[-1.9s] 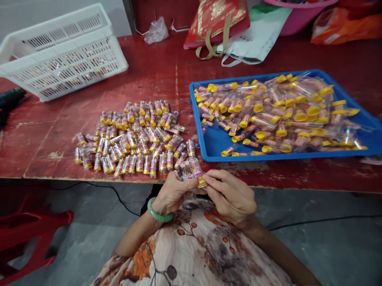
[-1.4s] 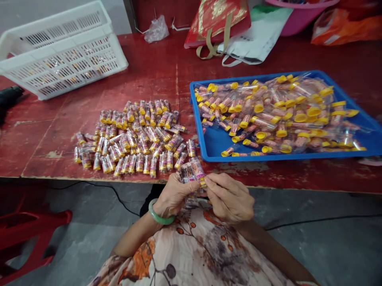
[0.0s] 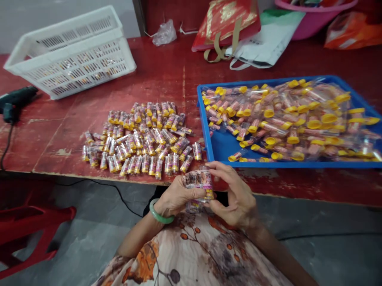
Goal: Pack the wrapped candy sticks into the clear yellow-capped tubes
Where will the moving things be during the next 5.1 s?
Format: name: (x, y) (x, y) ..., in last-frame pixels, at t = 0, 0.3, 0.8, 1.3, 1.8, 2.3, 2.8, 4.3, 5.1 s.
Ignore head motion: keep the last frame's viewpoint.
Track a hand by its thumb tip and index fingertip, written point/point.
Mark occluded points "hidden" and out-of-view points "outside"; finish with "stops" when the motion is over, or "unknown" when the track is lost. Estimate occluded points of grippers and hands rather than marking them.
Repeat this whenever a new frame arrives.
bunch of printed plastic label sleeves: (193, 181) (176, 180) (93, 129) (122, 142) (161, 159) (180, 163) (183, 166) (187, 172) (176, 165)
clear yellow-capped candy tube: (207, 184) (189, 177) (98, 126) hidden hidden hidden hidden hidden hidden
clear yellow-capped candy tube: hidden hidden hidden hidden (225, 126) (240, 140) (221, 158) (218, 183) (205, 174)
left hand: (209, 192)/(210, 180) (189, 183)/(191, 175) (109, 126)/(102, 132) unknown
right hand: (213, 196)/(211, 171) (204, 193)/(201, 170) (216, 187)/(211, 177) (209, 143)/(208, 146) (223, 128)/(217, 124) (237, 134)/(236, 131) (215, 163)/(217, 152) (216, 192)/(227, 187) (205, 185)/(210, 181)

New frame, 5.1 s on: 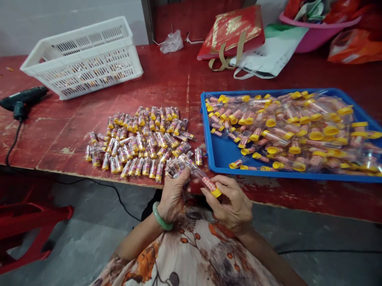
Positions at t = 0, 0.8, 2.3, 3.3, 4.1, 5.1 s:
bunch of printed plastic label sleeves: (177, 169) (174, 169) (190, 179) (188, 181) (174, 182) (105, 128)
clear yellow-capped candy tube: (205, 180) (201, 181) (205, 179) (202, 180) (185, 181) hidden
left hand: (191, 167)/(188, 170) (188, 167)/(184, 172) (209, 190)/(203, 188) (206, 192)/(202, 194) (188, 190)/(187, 188) (133, 132)/(133, 130)
right hand: (205, 191)/(210, 188) (204, 192)/(209, 190) (205, 187)/(208, 173) (209, 189)/(204, 179) (191, 191)/(187, 178) (241, 139)/(240, 141)

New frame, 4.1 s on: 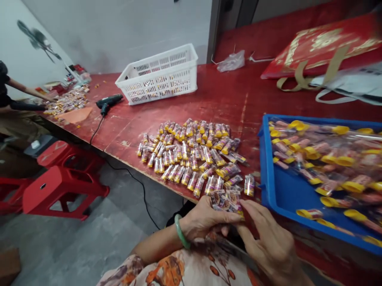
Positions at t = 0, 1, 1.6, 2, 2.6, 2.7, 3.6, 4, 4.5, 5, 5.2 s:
bunch of printed plastic label sleeves: (222, 201) (165, 130) (234, 184) (240, 183) (230, 183) (230, 183) (236, 191) (242, 194) (238, 192) stops
clear yellow-capped candy tube: hidden hidden (339, 180) (294, 225) (303, 216) (302, 218) (293, 228) (280, 222) (277, 215) (272, 209) (266, 208)
left hand: (241, 216)/(235, 213) (185, 138)/(186, 137) (248, 185)/(248, 186) (259, 188)/(251, 185) (250, 186)/(243, 189) (250, 186)/(243, 191) (256, 190)/(250, 195) (263, 195)/(254, 197) (255, 186)/(250, 188) (265, 199)/(256, 194) (263, 201)/(254, 196)
right hand: (242, 219)/(243, 202) (328, 180)/(325, 182) (337, 181)/(329, 179) (280, 209)/(278, 215) (295, 220)/(289, 214) (298, 225)/(292, 216) (286, 238)/(293, 228) (269, 233)/(274, 225) (270, 227)/(273, 223) (261, 224)/(269, 218) (273, 230)/(273, 210)

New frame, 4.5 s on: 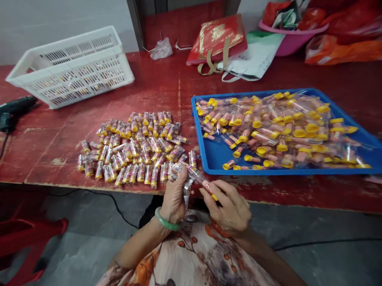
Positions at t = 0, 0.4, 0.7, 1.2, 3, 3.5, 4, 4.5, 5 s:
bunch of printed plastic label sleeves: (180, 174) (180, 170) (179, 172) (186, 179) (74, 132) (116, 143) (172, 157) (195, 170) (173, 167)
clear yellow-capped candy tube: (203, 183) (199, 179) (195, 181) (199, 178) (74, 131) (87, 130) (98, 129) stops
clear yellow-capped candy tube: hidden hidden hidden hidden hidden (225, 139) (264, 151) (223, 165) (223, 182)
left hand: (187, 165)/(188, 167) (195, 173)/(192, 170) (194, 175)/(192, 172) (201, 183)/(197, 185) (90, 131)/(82, 135) unknown
right hand: (205, 191)/(203, 189) (199, 193)/(200, 187) (206, 194)/(201, 179) (209, 189)/(205, 185) (208, 199)/(197, 199) (231, 141)/(232, 145) (256, 148)/(254, 149) (207, 169)/(217, 169) (217, 183)/(212, 176)

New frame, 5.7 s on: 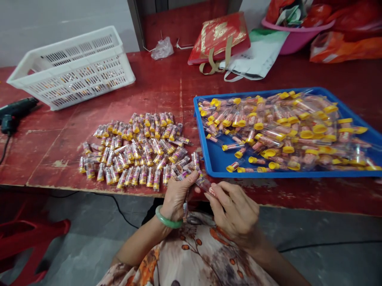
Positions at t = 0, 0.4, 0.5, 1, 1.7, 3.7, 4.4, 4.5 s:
bunch of printed plastic label sleeves: (184, 173) (184, 175) (183, 175) (190, 177) (188, 177) hidden (184, 163) (185, 164)
clear yellow-capped candy tube: (207, 187) (204, 184) (200, 181) (204, 177) (205, 179) hidden (90, 131) (90, 131)
clear yellow-capped candy tube: hidden hidden hidden hidden hidden (230, 145) (213, 179) (213, 178)
left hand: (200, 171)/(197, 177) (204, 180)/(199, 183) (204, 180)/(199, 184) (210, 186)/(205, 185) (202, 178)/(194, 201) unknown
right hand: (211, 196)/(209, 187) (204, 193)/(203, 185) (204, 192)/(202, 184) (216, 191)/(209, 187) (217, 191)/(211, 187) (236, 146)/(231, 145) (202, 166)/(201, 167) (201, 164)/(200, 167)

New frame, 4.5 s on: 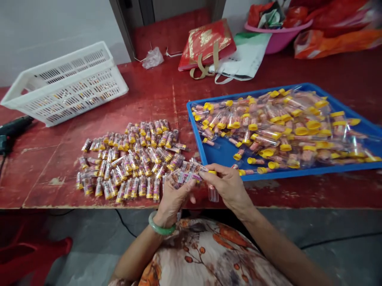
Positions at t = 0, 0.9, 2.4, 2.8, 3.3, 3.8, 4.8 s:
bunch of printed plastic label sleeves: (183, 174) (175, 177) (175, 181) (172, 180) (173, 181) (177, 181) (181, 186)
clear yellow-capped candy tube: (213, 186) (221, 196) (212, 197) (213, 204) (205, 197) (196, 190) (196, 183)
left hand: (196, 178)/(195, 185) (190, 173)/(184, 174) (189, 177)/(187, 186) (186, 176)/(183, 176) (190, 178)/(185, 184) (195, 186)/(190, 176) (199, 191)/(197, 183)
right hand: (199, 172)/(199, 175) (223, 198)/(223, 191) (211, 200)/(218, 201) (214, 206)/(220, 211) (207, 204)/(210, 205) (211, 202)/(203, 192) (209, 197)/(202, 194)

